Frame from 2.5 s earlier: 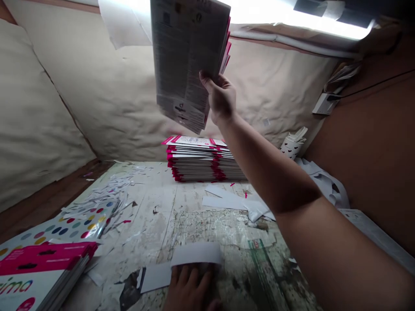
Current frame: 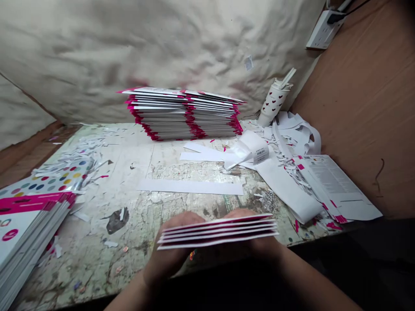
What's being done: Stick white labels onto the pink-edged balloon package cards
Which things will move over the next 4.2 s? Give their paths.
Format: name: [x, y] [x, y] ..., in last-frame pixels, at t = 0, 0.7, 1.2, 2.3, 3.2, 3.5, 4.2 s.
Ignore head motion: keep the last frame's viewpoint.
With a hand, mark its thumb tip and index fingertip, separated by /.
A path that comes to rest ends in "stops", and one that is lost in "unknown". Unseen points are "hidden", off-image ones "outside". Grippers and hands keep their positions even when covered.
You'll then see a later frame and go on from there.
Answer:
first bundle of pink-edged balloon cards: [217, 232] [196, 198] stops
white paper band strip: [191, 186] [191, 186] [191, 186] [191, 186] [164, 197] [164, 199] [187, 193]
roll of white labels on backing paper: [254, 150] [254, 150] [254, 150] [261, 144] [250, 151] stops
white barcode label: hidden hidden hidden [272, 140] [217, 163] [223, 157] [180, 176]
left hand: [200, 228]/[202, 225] [157, 219]/[155, 204] [210, 187]/[212, 182] [263, 136]/[266, 136] [156, 206]/[149, 203] [152, 202]/[143, 208] [196, 188]/[189, 192]
right hand: [230, 234]/[228, 222] [196, 192]/[199, 182] [273, 146]/[278, 138] [279, 146]/[275, 145] [231, 191]/[223, 161] [232, 180]/[232, 156] [200, 210]/[189, 179]

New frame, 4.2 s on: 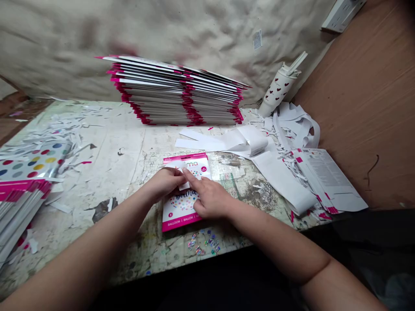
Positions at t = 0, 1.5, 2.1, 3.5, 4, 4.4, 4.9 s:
first bundle of pink-edged balloon cards: [187, 192] [187, 192] [187, 192] [111, 179] [22, 201] outside outside
white paper band strip: [184, 184] [188, 182] [185, 182] [108, 178] hidden hidden hidden
white barcode label: [176, 166] [199, 159] [194, 180] [116, 182] hidden hidden hidden
left hand: [194, 179]/[185, 182] [205, 206]/[197, 187] [204, 205]/[198, 188] [114, 237]/[118, 187] unknown
right hand: [198, 201]/[186, 169] [206, 179]/[201, 163] [201, 178]/[206, 178] [138, 196]/[133, 199] [174, 190]/[169, 188] [194, 148]/[195, 149] [195, 148]/[195, 148]

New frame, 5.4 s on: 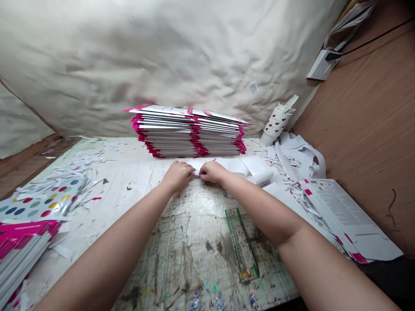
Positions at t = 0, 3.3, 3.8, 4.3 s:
second bundle of pink-edged balloon cards: hidden [154, 100] [157, 95] [157, 242]
white paper band strip: [197, 171] [169, 248] stops
right hand: [203, 177]/[201, 178] [165, 112]/[163, 107] [170, 97]/[167, 99] [200, 304]/[185, 294]

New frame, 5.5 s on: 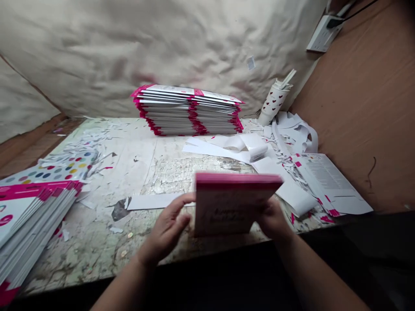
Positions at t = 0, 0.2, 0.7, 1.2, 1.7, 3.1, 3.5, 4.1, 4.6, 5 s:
second bundle of pink-edged balloon cards: [232, 203] [259, 187] [197, 195] [201, 193] stops
white paper band strip: [165, 201] [165, 201] [165, 201] [165, 201] [165, 201] [172, 193] [174, 188] [197, 183] [203, 182] [205, 184]
roll of white labels on backing paper: [254, 148] [254, 148] [254, 148] [256, 142] [261, 138] [243, 141] stops
white barcode label: hidden hidden hidden hidden [259, 145] [215, 158] [220, 134] [187, 169] [198, 174] [198, 173]
left hand: [188, 213]/[196, 205] [162, 219]/[165, 202] [156, 217]/[157, 204] [200, 172]/[200, 169] [257, 138]/[258, 137] [160, 205]/[151, 205] [162, 191]/[155, 203] [202, 187]/[197, 191] [203, 186]/[199, 189] [204, 185]/[203, 190]
right hand: [246, 209]/[245, 203] [266, 181]/[264, 173] [197, 185]/[199, 180] [265, 145]/[269, 144] [266, 142]/[266, 125] [233, 184]/[222, 157] [230, 167]/[228, 142] [207, 208]/[198, 174] [217, 206]/[204, 179] [219, 204]/[205, 177]

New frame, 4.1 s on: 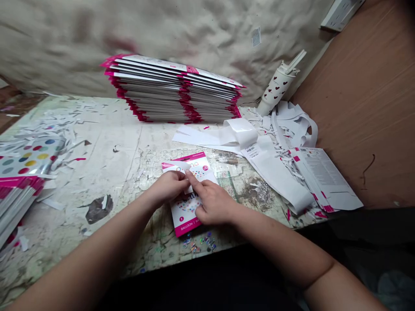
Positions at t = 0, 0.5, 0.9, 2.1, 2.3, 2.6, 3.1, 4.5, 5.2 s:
second bundle of pink-edged balloon cards: [191, 194] [191, 194] [191, 194] [191, 194] [191, 194] [191, 194] [187, 188] outside outside
white paper band strip: hidden hidden hidden hidden hidden hidden hidden [192, 142] [200, 141]
white barcode label: [177, 164] [190, 170] [190, 169] [196, 181] [196, 181] [195, 181] [193, 180] hidden hidden
left hand: [195, 185]/[189, 189] [196, 184]/[191, 186] [197, 182]/[196, 187] [207, 208]/[199, 189] [209, 210]/[200, 190] [210, 215]/[206, 197] [171, 196]/[163, 182] [80, 224]/[87, 196] [157, 208]/[164, 198]
right hand: [201, 208]/[190, 170] [211, 206]/[197, 176] [213, 203]/[198, 173] [200, 180]/[207, 177] [202, 179]/[206, 177] [194, 192]/[193, 176] [207, 194]/[208, 178] [207, 149]/[210, 148] [217, 146]/[216, 148]

